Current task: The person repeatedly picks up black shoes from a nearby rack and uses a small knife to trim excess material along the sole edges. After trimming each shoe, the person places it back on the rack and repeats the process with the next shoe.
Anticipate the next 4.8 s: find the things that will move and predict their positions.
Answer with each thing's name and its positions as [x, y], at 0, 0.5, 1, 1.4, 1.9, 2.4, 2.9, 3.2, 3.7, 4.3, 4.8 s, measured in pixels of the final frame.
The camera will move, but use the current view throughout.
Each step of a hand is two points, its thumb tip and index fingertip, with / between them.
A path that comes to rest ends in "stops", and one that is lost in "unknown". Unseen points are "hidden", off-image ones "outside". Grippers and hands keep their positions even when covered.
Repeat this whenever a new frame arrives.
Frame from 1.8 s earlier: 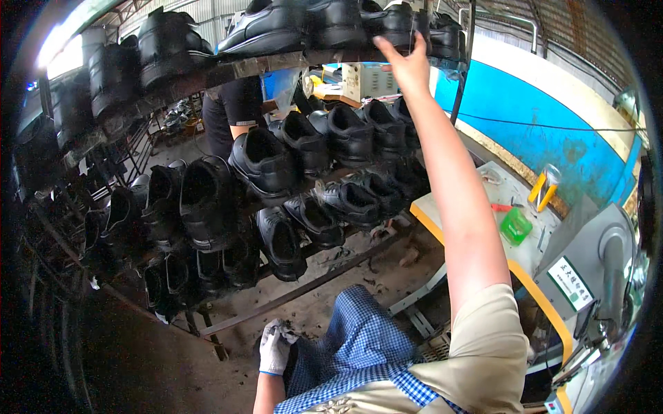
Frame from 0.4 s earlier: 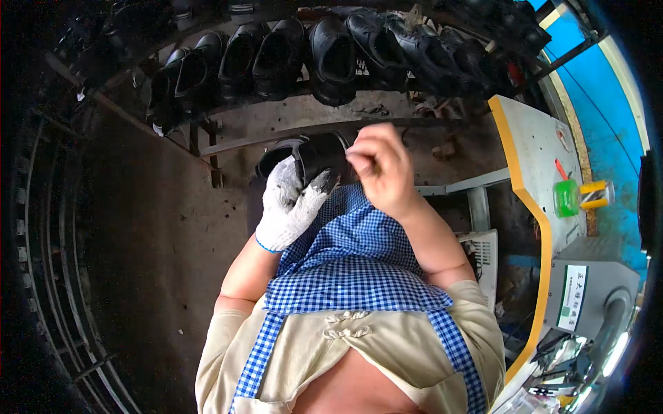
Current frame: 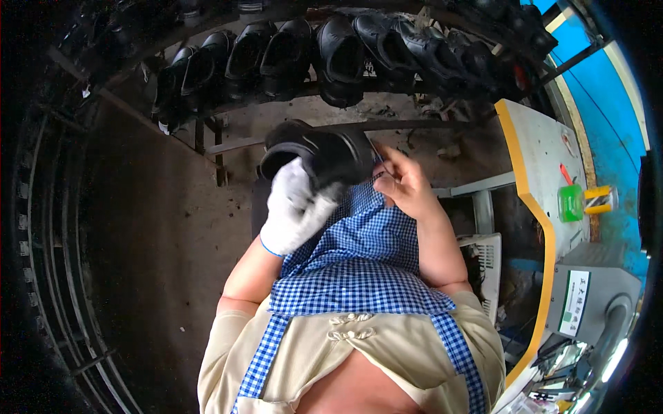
black leather shoe: [321, 155] [330, 145] [296, 189] [316, 214] [321, 220] [322, 220] [325, 222] [328, 227] [330, 238] [335, 236] [338, 239]
small yellow-handled knife: [377, 157] [408, 154] [371, 167] [341, 172] [345, 178] [352, 177] [355, 180] [364, 205] [363, 233] [384, 209] [370, 229]
left hand: [338, 190]/[339, 170] [309, 232]/[320, 206] [292, 178]/[271, 133] [314, 194]/[302, 146] [323, 199]/[310, 155] [322, 201]/[310, 158] [326, 201]/[314, 159] [337, 208]/[331, 165] [363, 227]/[357, 184] [352, 222]/[348, 184] [364, 230]/[364, 189]
right hand: [372, 184]/[365, 154] [389, 185]/[371, 158] [366, 176]/[356, 175] [367, 182]/[344, 166] [369, 188]/[348, 176] [377, 190]/[355, 178] [379, 192]/[361, 178] [378, 198]/[366, 186] [386, 216]/[390, 207] [389, 210]/[385, 199] [392, 215]/[393, 209]

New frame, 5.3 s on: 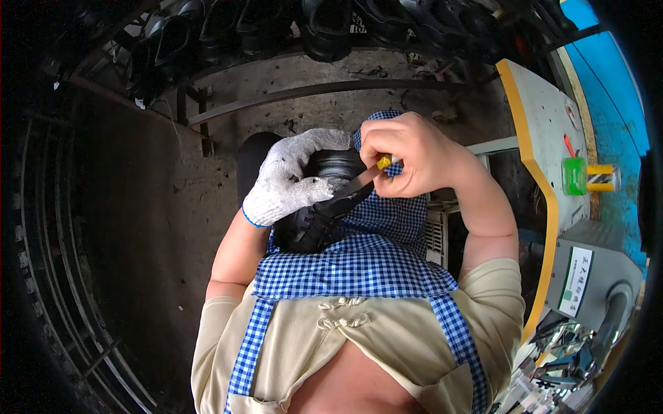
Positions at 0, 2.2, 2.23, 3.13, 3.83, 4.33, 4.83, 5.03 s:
black leather shoe: [321, 205] [324, 203] [323, 204] [324, 197] [321, 194] [311, 164] [322, 169] [323, 167]
small yellow-handled knife: [369, 174] [351, 187] [350, 187] [356, 151] [395, 147] [561, 202] [579, 215] [585, 220]
left hand: [343, 189]/[341, 146] [351, 188]/[347, 149] [350, 187]/[346, 149] [346, 172]/[344, 141] [328, 174]/[328, 134] [292, 127]/[282, 96] [307, 131]/[295, 99] [309, 132]/[302, 103]
right hand: [378, 174]/[379, 164] [375, 178]/[374, 166] [374, 179]/[373, 165] [371, 161]/[370, 148] [383, 164]/[387, 154] [561, 183]/[546, 181] [581, 196]/[580, 195] [588, 209]/[588, 205]

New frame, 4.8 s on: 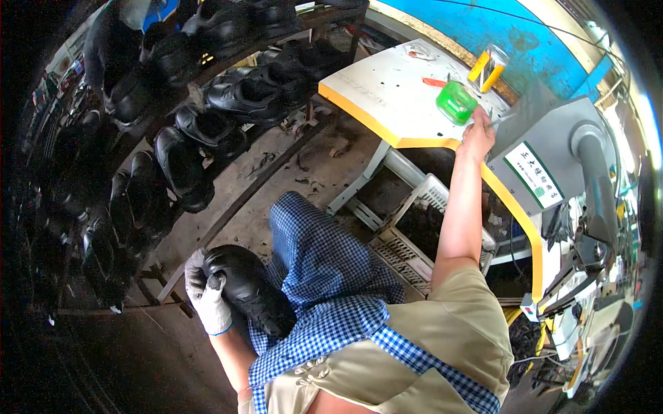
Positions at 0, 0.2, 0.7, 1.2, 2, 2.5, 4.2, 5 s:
black leather shoe: [252, 288] [251, 286] [249, 287] [247, 290] [247, 285] [241, 299] [243, 303] [245, 307]
small yellow-handled knife: [491, 123] [498, 123] [313, 194] [301, 199] [489, 109] [236, 260] [244, 259] [239, 266]
left hand: [220, 273]/[201, 252] [223, 273]/[208, 252] [229, 268]/[216, 250] [229, 268]/[215, 253] [222, 270]/[210, 254] [227, 287]/[207, 265] [231, 290]/[212, 266] [233, 294]/[215, 267]
right hand: [478, 110]/[477, 108] [491, 113]/[490, 109] [307, 169]/[294, 170] [291, 197]/[281, 197] [482, 108]/[489, 102] [256, 258]/[235, 259] [268, 253]/[244, 259] [265, 256]/[244, 262]

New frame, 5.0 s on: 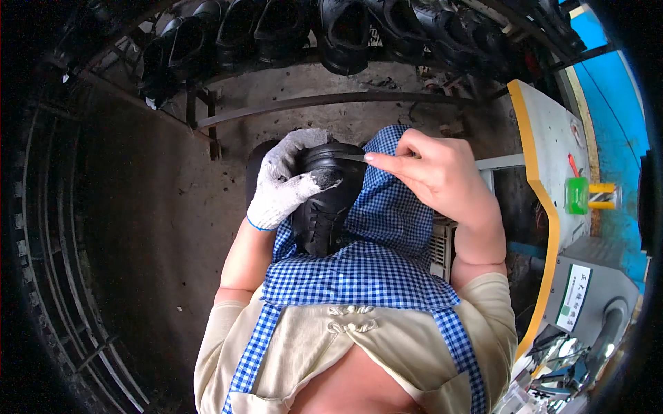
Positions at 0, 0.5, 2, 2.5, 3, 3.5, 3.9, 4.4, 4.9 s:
black leather shoe: [326, 199] hidden [335, 213] [333, 208] [336, 212] [339, 207] [279, 157] [340, 131] [522, 61]
small yellow-handled knife: [365, 157] [370, 153] [362, 181] [366, 185] [358, 191] [373, 163] [400, 186] [429, 142] [560, 47]
right hand: [397, 170]/[378, 159] [398, 166]/[380, 156] [387, 178]/[387, 168] [388, 179]/[383, 169] [384, 181]/[385, 172] [388, 175]/[387, 163] [374, 202]/[381, 159] [408, 165]/[394, 147] [533, 203]/[545, 153]

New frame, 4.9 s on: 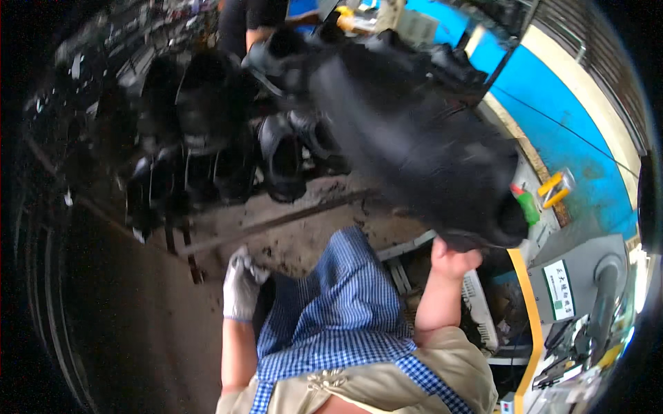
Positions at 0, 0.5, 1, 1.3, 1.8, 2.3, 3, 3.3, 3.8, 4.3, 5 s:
black leather shoe: [420, 145] outside outside hidden hidden hidden hidden hidden hidden hidden hidden
black leather shoe: hidden outside outside outside [307, 252] [287, 265] [264, 266] [261, 267] [255, 263] [274, 253] [264, 302]
small yellow-handled knife: [449, 112] outside hidden hidden hidden [352, 262] [303, 274] [343, 237] [323, 246] [330, 230] [345, 239]
left hand: [239, 259]/[245, 249] [251, 273]/[256, 264] [259, 276]/[263, 267] [261, 281]/[264, 272] [257, 276]/[252, 250] [288, 282]/[292, 267] [285, 288]/[280, 269] [274, 285]/[269, 268] [252, 283]/[249, 268] [311, 321]/[311, 303] [266, 291]/[238, 250]
right hand: [465, 253]/[463, 208] outside outside [476, 3]/outside [336, 259]/[344, 203] [318, 274]/[313, 238] [310, 263]/[312, 258] [319, 242]/[326, 234] [302, 252]/[297, 239] [327, 263]/[316, 238] [324, 258]/[319, 253]

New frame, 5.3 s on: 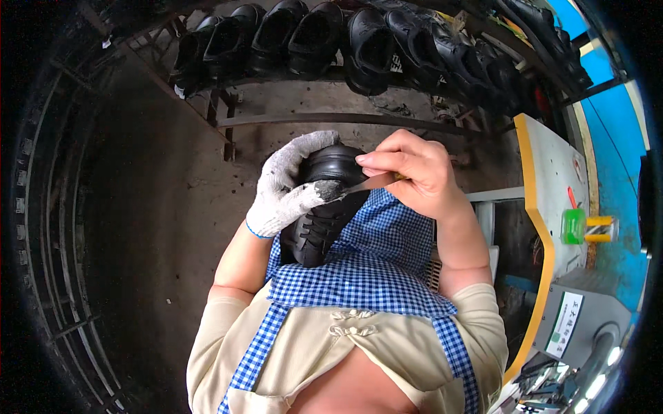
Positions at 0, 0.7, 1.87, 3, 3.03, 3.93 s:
black leather shoe: [325, 205] [331, 222] [315, 200] [328, 149] [331, 147] hidden
small yellow-handled knife: [375, 182] [365, 211] [366, 164] [416, 154] [417, 150] hidden
left hand: [335, 193]/[329, 141] [354, 213]/[356, 168] [324, 185]/[310, 137] [242, 122]/[245, 106] [244, 123]/[249, 109] [285, 159]/[290, 144]
right hand: [374, 178]/[364, 162] [386, 201]/[391, 190] [396, 180]/[379, 166] [385, 197]/[384, 163] [396, 190]/[389, 161] unknown

